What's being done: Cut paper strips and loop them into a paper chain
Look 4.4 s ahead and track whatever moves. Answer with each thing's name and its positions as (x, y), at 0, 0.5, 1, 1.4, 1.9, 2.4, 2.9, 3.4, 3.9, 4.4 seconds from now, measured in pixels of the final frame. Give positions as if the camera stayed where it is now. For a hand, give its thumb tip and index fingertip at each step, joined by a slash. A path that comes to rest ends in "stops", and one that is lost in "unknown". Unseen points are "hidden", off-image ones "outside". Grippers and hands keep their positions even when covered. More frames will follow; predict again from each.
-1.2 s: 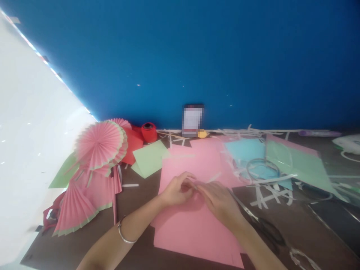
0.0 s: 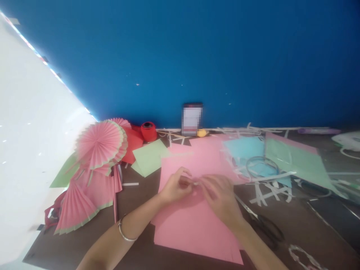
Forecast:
white tape backing strip: hidden (211, 173) (211, 174) (213, 174) (284, 191) hidden hidden hidden hidden hidden
white tape backing strip: hidden hidden hidden hidden hidden (211, 177) (221, 178) (248, 170) hidden hidden
left hand: (195, 187)/(191, 178) (192, 189)/(192, 180) (193, 189)/(193, 180) (193, 187)/(191, 180) (193, 185)/(191, 179) (195, 181)/(197, 176) (194, 179)/(192, 181) (192, 178)/(191, 180) (193, 177)/(190, 179) (196, 187)/(194, 187)
right hand: (205, 185)/(200, 182) (202, 187)/(198, 186) (202, 187)/(199, 187) (223, 175)/(221, 175) (293, 173)/(288, 172) (226, 180)/(224, 181) (231, 179)/(230, 179) (267, 170)/(267, 168) (308, 181)/(359, 167) (213, 188)/(204, 185)

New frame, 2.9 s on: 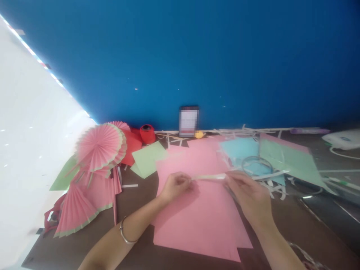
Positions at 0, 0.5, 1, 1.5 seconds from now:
folded pink paper strip: (203, 178) (203, 176) (200, 174) (200, 186)
white tape backing strip: (217, 177) (242, 170) hidden hidden
left hand: (192, 179)/(190, 181) (190, 179)/(189, 180) (191, 177)/(188, 179) (194, 187)/(192, 187)
right hand: (227, 178)/(226, 178) (260, 169)/(260, 167) (299, 178)/(341, 163) (210, 187)/(202, 185)

